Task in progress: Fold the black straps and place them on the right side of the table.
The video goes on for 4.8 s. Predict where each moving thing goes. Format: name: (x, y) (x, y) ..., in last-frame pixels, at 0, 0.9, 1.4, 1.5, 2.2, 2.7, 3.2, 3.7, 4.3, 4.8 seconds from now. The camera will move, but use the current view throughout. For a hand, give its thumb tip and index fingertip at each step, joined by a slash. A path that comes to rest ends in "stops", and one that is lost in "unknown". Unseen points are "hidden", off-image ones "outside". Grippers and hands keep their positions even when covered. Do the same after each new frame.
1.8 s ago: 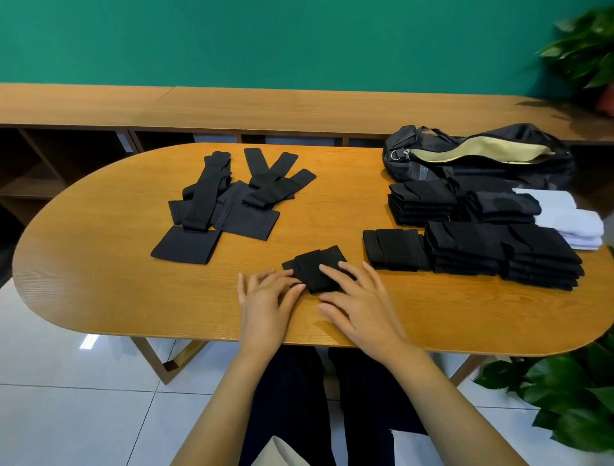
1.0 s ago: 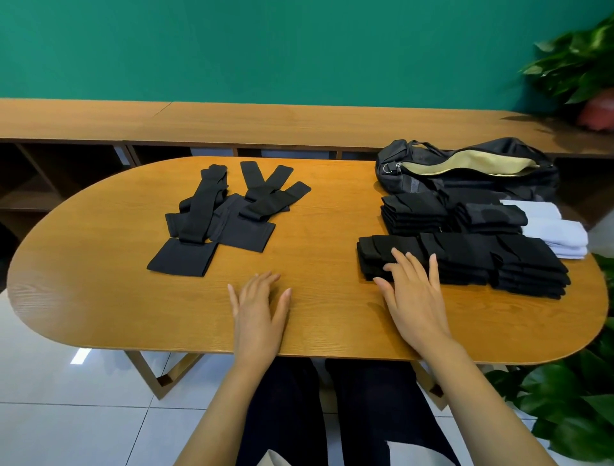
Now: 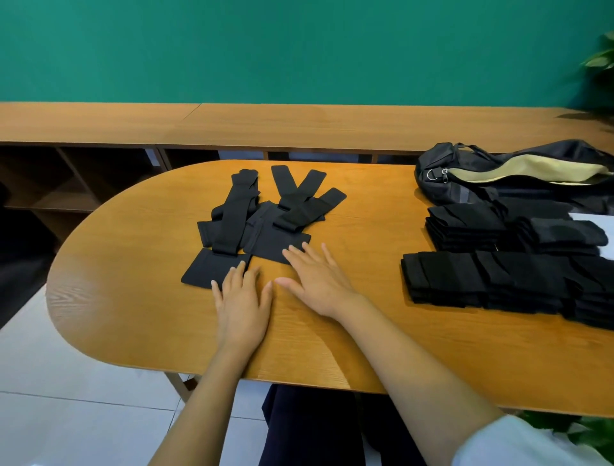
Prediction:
black strap with wide cuff: (286, 233) (353, 288) (354, 292) (352, 293) (357, 316) (358, 319) (356, 301) (347, 305) stops
left hand: (267, 280)/(256, 266) (311, 301)/(306, 285) (341, 321)/(341, 309) (340, 319)/(340, 313) (350, 332)/(344, 319) (350, 331)/(344, 323) (333, 316)/(331, 302) (330, 314)/(310, 272) (346, 325)/(342, 307) (347, 324)/(342, 312)
right hand: (278, 276)/(285, 247) (370, 313)/(363, 303) (372, 324)/(368, 312) (370, 327)/(368, 311) (378, 321)/(373, 316) (375, 326)/(372, 318) (382, 316)/(387, 298) (385, 315)/(384, 300) (368, 331)/(365, 306) (362, 323)/(359, 314)

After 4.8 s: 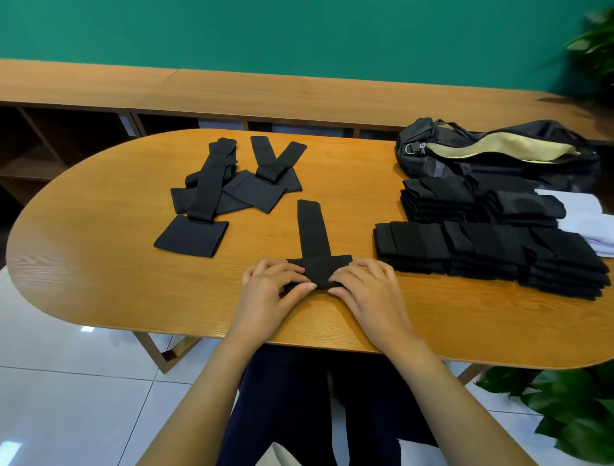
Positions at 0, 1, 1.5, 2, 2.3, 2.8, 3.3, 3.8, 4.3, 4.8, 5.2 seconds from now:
black strap with wide cuff: (319, 263) (317, 277) (317, 272) (319, 267) (318, 270) (319, 268) (320, 275) (320, 277) (323, 271) (321, 279) (325, 271)
left hand: (314, 284)/(312, 276) (311, 285)/(309, 276) (309, 283)/(306, 273) (303, 280)/(289, 255) (303, 279)/(282, 239) (313, 288)/(310, 268) (321, 297)/(314, 272) (312, 286)/(310, 274) (305, 277)/(299, 279) (306, 278)/(287, 243) (317, 297)/(312, 270)
right hand: (330, 285)/(329, 278) (328, 291)/(327, 278) (334, 283)/(339, 272) (333, 281)/(356, 239) (334, 281)/(348, 251) (332, 280)/(331, 262) (334, 284)/(329, 278) (334, 287)/(331, 274) (338, 279)/(347, 250) (340, 274)/(347, 258) (341, 275)/(343, 259)

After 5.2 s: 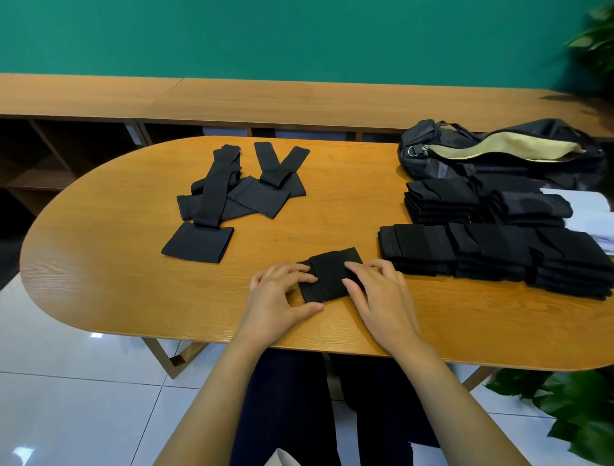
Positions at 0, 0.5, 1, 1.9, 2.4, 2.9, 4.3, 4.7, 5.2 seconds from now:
black strap with wide cuff: (330, 275) (323, 257) (416, 229) (416, 239) stops
black strap with wide cuff: (266, 189) (266, 189) (266, 189) (266, 189) (266, 189) (294, 201) (325, 266) (326, 269) (322, 271)
left hand: (322, 301)/(317, 274) (301, 273)/(300, 252) (296, 265)/(277, 237) (279, 259)/(274, 240) (250, 230)/(235, 209) (247, 231)/(236, 213) (311, 288)/(310, 286) (316, 293)/(311, 295) (313, 291)/(311, 288)
right hand: (346, 278)/(348, 263) (320, 297)/(323, 271) (407, 267)/(423, 251) (346, 255)/(354, 244) (264, 233)/(271, 206) (281, 237)/(295, 210) (334, 306)/(337, 285) (345, 292)/(342, 291) (333, 305)/(336, 284)

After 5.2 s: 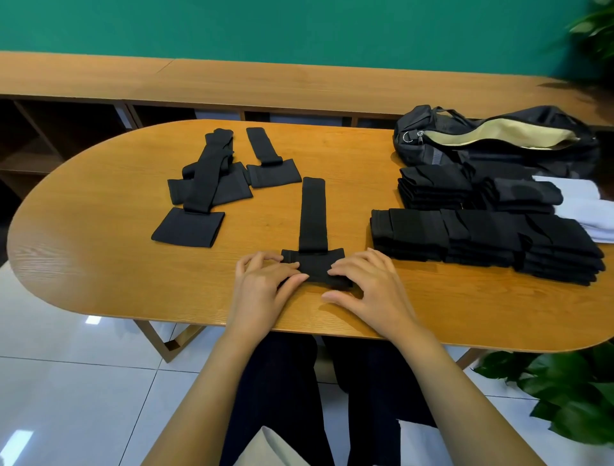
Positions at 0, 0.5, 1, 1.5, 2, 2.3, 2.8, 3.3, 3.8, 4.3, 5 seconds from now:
black strap with wide cuff: (314, 256) (319, 265) (317, 261) (317, 257) (316, 261) (317, 260) (315, 257) (313, 264) (316, 268) (317, 255) (315, 265)
left hand: (304, 275)/(302, 272) (315, 286)/(305, 270) (307, 274)/(296, 264) (298, 270)/(277, 229) (313, 284)/(304, 256) (314, 288)/(306, 260) (310, 279)/(305, 261) (309, 284)/(307, 270) (308, 277)/(304, 269) (291, 267)/(285, 246) (298, 270)/(286, 237)
right hand: (323, 289)/(327, 269) (338, 272)/(336, 272) (340, 273)/(343, 265) (341, 273)/(355, 234) (332, 279)/(331, 261) (333, 276)/(332, 259) (332, 281)/(330, 264) (332, 284)/(330, 270) (334, 280)/(334, 266) (348, 266)/(350, 260) (343, 268)/(348, 243)

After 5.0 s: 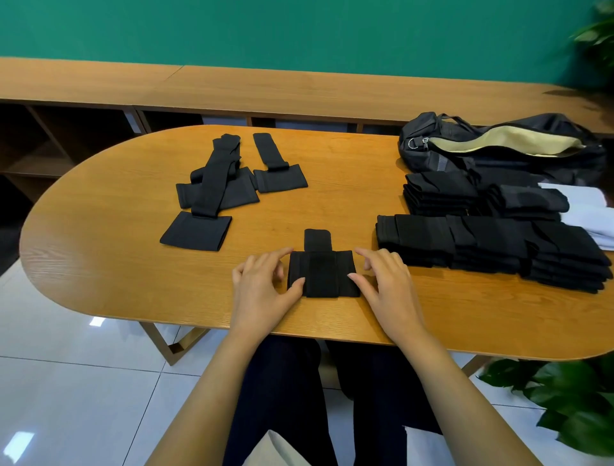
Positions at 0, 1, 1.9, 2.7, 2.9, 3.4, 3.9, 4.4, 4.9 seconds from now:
black strap with wide cuff: (321, 270) (321, 275) (321, 269) (323, 276) (325, 271) (311, 251) (339, 217) (385, 195) (381, 198)
left hand: (304, 274)/(292, 242) (320, 289)/(313, 274) (308, 275)/(297, 274) (312, 279)/(299, 260) (324, 295)/(311, 265) (298, 273)/(293, 257) (323, 235)/(322, 224) (357, 210)/(368, 197) (249, 249)/(227, 233)
right hand: (349, 273)/(354, 248) (343, 280)/(335, 273) (347, 276)/(351, 265) (346, 275)/(344, 266) (347, 272)/(344, 263) (347, 273)/(343, 264) (392, 254)/(396, 237) stops

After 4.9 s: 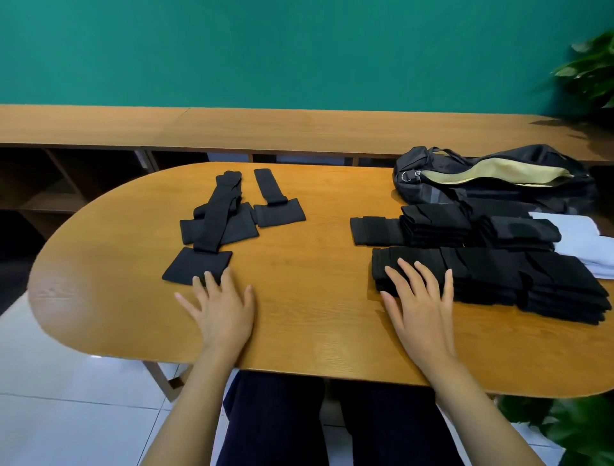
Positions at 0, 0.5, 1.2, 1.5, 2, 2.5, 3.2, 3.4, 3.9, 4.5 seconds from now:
black strap with wide cuff: (203, 253) (300, 270) (318, 280) (316, 286) (315, 292) (311, 298) (319, 302) (320, 300) (315, 296) (315, 293)
left hand: (247, 284)/(227, 269) (331, 304)/(327, 285) (309, 312)/(311, 301) (302, 309)/(306, 298) (313, 325)/(306, 302) (307, 320)/(304, 314) (307, 319)/(306, 307) (307, 317)/(305, 305) (300, 312)/(287, 315) (295, 311)/(283, 276)
right hand: (386, 292)/(393, 270) (388, 292)/(393, 270) (369, 304)/(364, 283) (324, 323)/(325, 297) (337, 311)/(332, 305) (316, 276)/(306, 265) (325, 331)/(328, 305) (335, 320)/(333, 306) (340, 310)/(346, 303) (339, 311)/(348, 276)

